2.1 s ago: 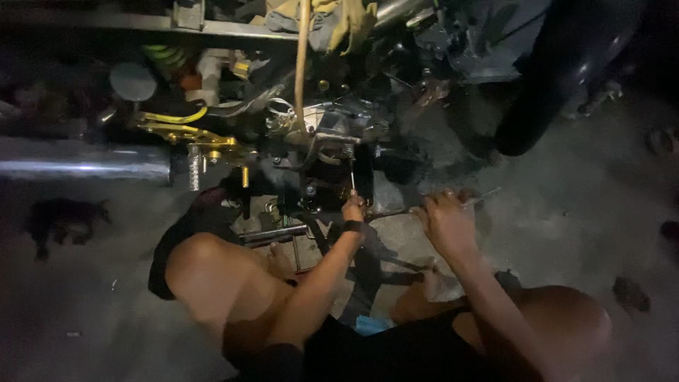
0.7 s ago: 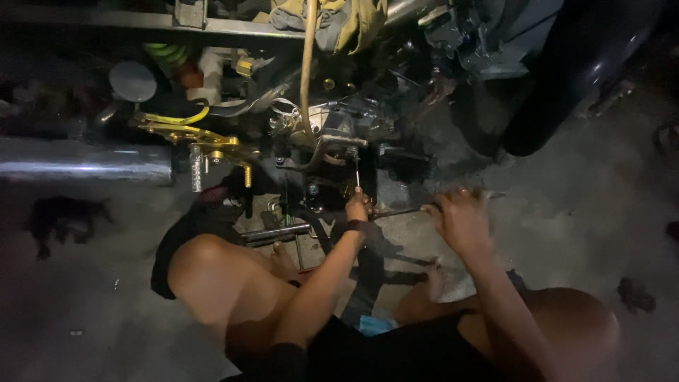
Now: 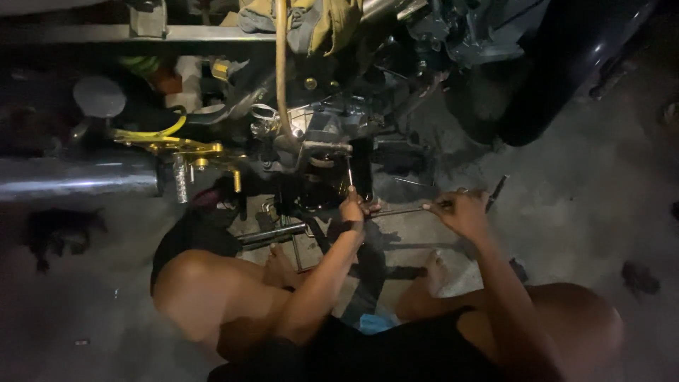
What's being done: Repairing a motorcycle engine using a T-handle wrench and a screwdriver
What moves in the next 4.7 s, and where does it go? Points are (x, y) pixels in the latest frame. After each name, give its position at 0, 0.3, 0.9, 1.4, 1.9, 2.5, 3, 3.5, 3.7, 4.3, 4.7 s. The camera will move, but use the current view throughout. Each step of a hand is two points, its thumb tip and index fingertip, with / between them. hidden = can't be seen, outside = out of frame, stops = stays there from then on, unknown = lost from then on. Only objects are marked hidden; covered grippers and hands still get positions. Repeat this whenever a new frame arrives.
T-handle wrench: (433, 206) (432, 204) (426, 204) (421, 211) (400, 201) (397, 196) (388, 196) (386, 194) (386, 190) (393, 188) (393, 188)
thin silver hex key: (350, 177) (350, 177) (352, 177) (355, 178) (324, 184) (315, 177) stops
left hand: (349, 187)/(359, 203) (351, 186)/(359, 203) (356, 186)/(365, 194) (359, 185)/(370, 197) (328, 189)/(325, 194) (298, 189)/(310, 182) (311, 184)/(318, 183) (313, 177)/(322, 178) (313, 182)/(323, 181) (325, 178)/(329, 181) (325, 196)/(330, 199)
right hand: (425, 207)/(437, 207) (426, 206)/(435, 207) (419, 207)/(431, 204) (414, 214)/(427, 212) (397, 204)/(405, 201) (391, 196)/(396, 194) (390, 213)/(389, 200) (384, 205)/(384, 196) (385, 195)/(391, 192) (394, 202)/(394, 185) (393, 201)/(392, 187)

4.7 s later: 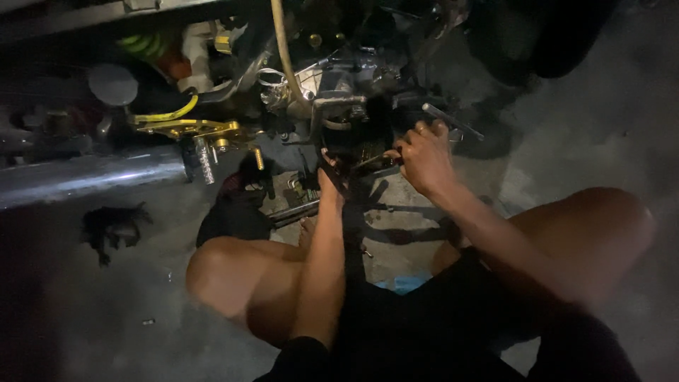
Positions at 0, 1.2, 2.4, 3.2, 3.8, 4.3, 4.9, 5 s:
T-handle wrench: (401, 149) (392, 151) (407, 161) (399, 165) (401, 163) (386, 165) stops
thin silver hex key: (324, 147) (325, 144) (325, 153) (320, 159) (312, 154) (289, 166) (293, 164) (294, 164)
left hand: (335, 167)/(341, 170) (329, 140)/(338, 147) (332, 151)/(339, 152) (315, 169)/(323, 160) (306, 170)/(319, 169) (290, 162)/(300, 167) stops
right hand: (403, 163)/(399, 148) (387, 155)/(390, 159) (406, 160)/(416, 165) (402, 168)/(407, 168) (391, 166)/(404, 168) (375, 162)/(391, 159) (375, 164)/(391, 163) (375, 166)/(392, 164)

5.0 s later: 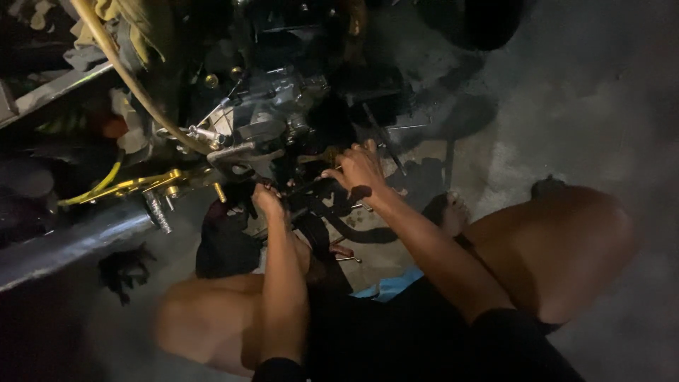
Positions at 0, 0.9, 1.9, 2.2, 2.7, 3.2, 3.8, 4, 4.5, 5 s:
T-handle wrench: (335, 173) (326, 182) (331, 178) (349, 177) (345, 173) (334, 182) (322, 190) (322, 179) (326, 183) (300, 201)
thin silver hex key: (260, 181) (250, 186) (276, 176) (277, 179) (280, 174) (267, 169) (282, 168) (273, 163) (274, 166) (260, 174)
left hand: (260, 182)/(267, 185) (249, 181)/(251, 194) (276, 174)/(278, 180) (281, 176)/(283, 180) (282, 174)/(290, 174) (272, 176)/(283, 179) (283, 169)/(293, 171) (281, 167)/(285, 162) (267, 160)/(267, 162) (263, 160)/(266, 165)
right hand: (323, 175)/(341, 168) (304, 187)/(329, 185) (334, 181)/(338, 178) (346, 180)/(353, 178) (346, 177)/(355, 177) (331, 184)/(349, 181) (315, 190)/(336, 177) (324, 185)/(330, 173) (322, 186)/(334, 176) (304, 210)/(306, 204)

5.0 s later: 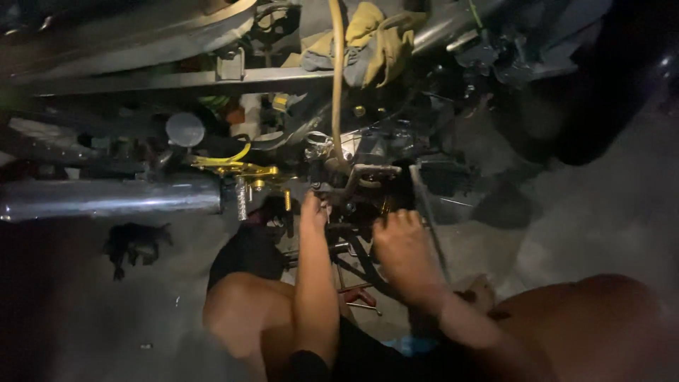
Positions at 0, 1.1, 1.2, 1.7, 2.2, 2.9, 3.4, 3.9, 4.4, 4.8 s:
T-handle wrench: (380, 225) (394, 215) (393, 216) (408, 213) (415, 217) (413, 220) (419, 224) (428, 229) (436, 216) (422, 205)
thin silver hex key: (315, 195) (332, 205) (331, 203) (329, 204) (336, 210) (335, 201) (338, 193) (334, 203) (319, 186) (330, 172)
left hand: (323, 184)/(324, 190) (307, 209)/(329, 204) (303, 211)/(327, 204) (318, 200)/(325, 201) (334, 203)/(334, 202) (333, 200)/(336, 206) (339, 201)/(345, 200) (334, 221)/(345, 217) (321, 208)/(335, 198) (329, 188)/(343, 182)
right hand: (382, 233)/(383, 229) (396, 213)/(399, 217) (404, 213)/(405, 216) (419, 219)/(427, 215) (434, 229)/(434, 215) (417, 223)/(427, 218) (429, 232)/(441, 229) (442, 230)/(448, 223) (448, 222)/(461, 215) (428, 209)/(454, 202)

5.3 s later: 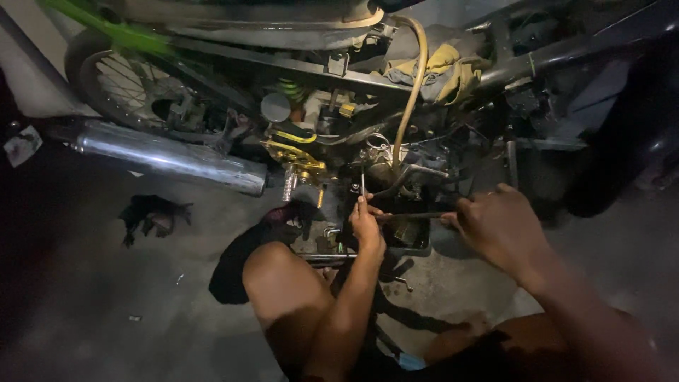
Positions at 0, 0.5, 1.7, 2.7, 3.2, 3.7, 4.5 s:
T-handle wrench: (446, 215) (440, 217) (442, 218) (418, 246) (418, 241) (439, 248) (458, 235)
right hand: (455, 219)/(465, 216) (448, 221)/(455, 217) (442, 218)/(468, 218) (417, 245)/(422, 255) (420, 244)/(425, 246) (453, 260)/(456, 247) (464, 242)/(487, 242)

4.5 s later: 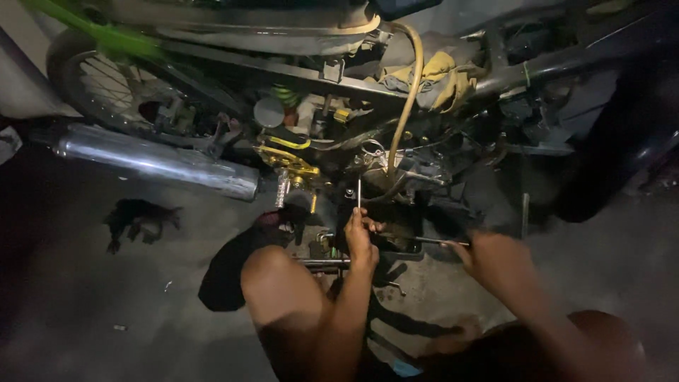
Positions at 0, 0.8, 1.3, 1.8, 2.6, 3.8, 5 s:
T-handle wrench: (448, 243) (449, 237) (434, 238) (435, 239) (411, 253) (425, 239) (421, 239)
thin silver hex key: (359, 196) (363, 193) (356, 188) (355, 192) (356, 190) (346, 194) (344, 197)
left hand: (354, 209)/(365, 212) (357, 205)/(367, 208) (352, 198)/(361, 199) (352, 197)/(361, 199) (352, 200)/(364, 201) (342, 206)/(352, 209) (341, 207)/(351, 210)
right hand: (453, 250)/(476, 250) (454, 241)/(479, 241) (433, 243)/(461, 253) (441, 240)/(467, 256) (415, 255)/(417, 259) (433, 244)/(452, 247) (424, 244)/(449, 256)

